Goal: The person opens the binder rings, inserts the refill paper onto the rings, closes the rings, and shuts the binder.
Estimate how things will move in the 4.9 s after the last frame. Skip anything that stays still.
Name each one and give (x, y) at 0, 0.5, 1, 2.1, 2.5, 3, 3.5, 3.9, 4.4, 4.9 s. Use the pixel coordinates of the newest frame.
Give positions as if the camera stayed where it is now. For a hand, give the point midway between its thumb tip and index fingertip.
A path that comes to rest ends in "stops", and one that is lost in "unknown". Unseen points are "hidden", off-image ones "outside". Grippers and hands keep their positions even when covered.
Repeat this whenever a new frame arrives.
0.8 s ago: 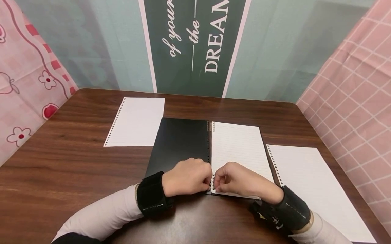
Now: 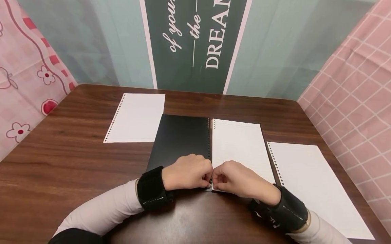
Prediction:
left hand: (210, 187) (209, 187) (212, 186) (210, 184) (209, 184) (208, 183) (206, 183) (212, 175) (227, 170) (240, 170)
right hand: (221, 191) (222, 189) (222, 179) (222, 179) (223, 179) (224, 178) (227, 180) (230, 175) (245, 160) (255, 151)

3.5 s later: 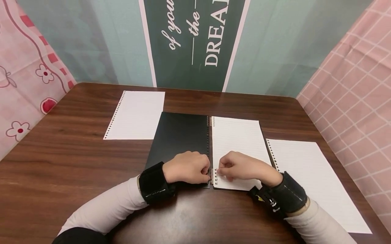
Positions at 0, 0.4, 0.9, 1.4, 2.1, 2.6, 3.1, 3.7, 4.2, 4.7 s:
left hand: (206, 179) (212, 172) (227, 167) (240, 167) (249, 171) (259, 169) (265, 172) (273, 175) (278, 178) (287, 182)
right hand: (226, 177) (229, 171) (244, 157) (255, 148) (263, 143) (269, 139) (276, 136) (283, 134) (290, 134) (298, 134)

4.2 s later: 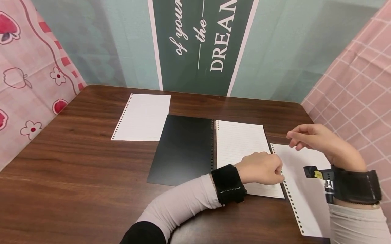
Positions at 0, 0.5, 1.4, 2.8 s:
left hand: (282, 181) (291, 186) (296, 192) (302, 190)
right hand: (295, 138) (302, 138) (318, 142) (334, 156)

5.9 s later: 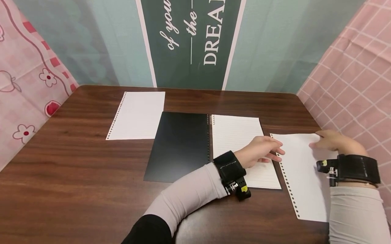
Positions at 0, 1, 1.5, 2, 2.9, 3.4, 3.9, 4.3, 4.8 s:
white punched refill sheet: (309, 173) hidden hidden hidden (324, 153) (320, 147) (317, 145) (317, 145) (309, 141)
left hand: (289, 147) (286, 147) (292, 149) (296, 149) (300, 148) (296, 143) (293, 141) (292, 141) (284, 137)

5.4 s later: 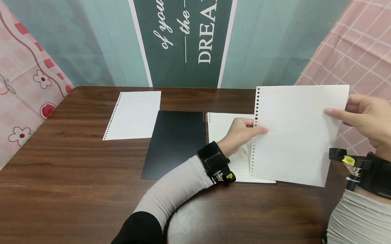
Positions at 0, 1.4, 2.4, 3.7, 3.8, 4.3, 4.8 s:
white punched refill sheet: (295, 134) (271, 122) (256, 127) (243, 137) stops
left hand: (273, 131) (250, 119) (236, 120) (222, 132) stops
right hand: (333, 107) (313, 121) (294, 122) (277, 131) (277, 131) stops

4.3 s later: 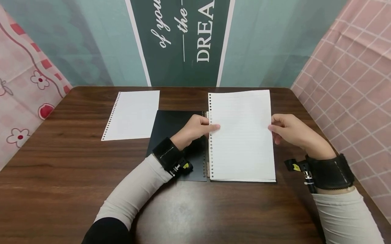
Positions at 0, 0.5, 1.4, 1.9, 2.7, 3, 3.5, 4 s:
white punched refill sheet: (241, 136) (241, 136) (239, 138) (238, 140) stops
left hand: (222, 129) (220, 131) (218, 125) (213, 128) (216, 143) (217, 160) (215, 166) (215, 168)
right hand: (275, 129) (273, 130) (270, 132) (269, 135) (266, 136) stops

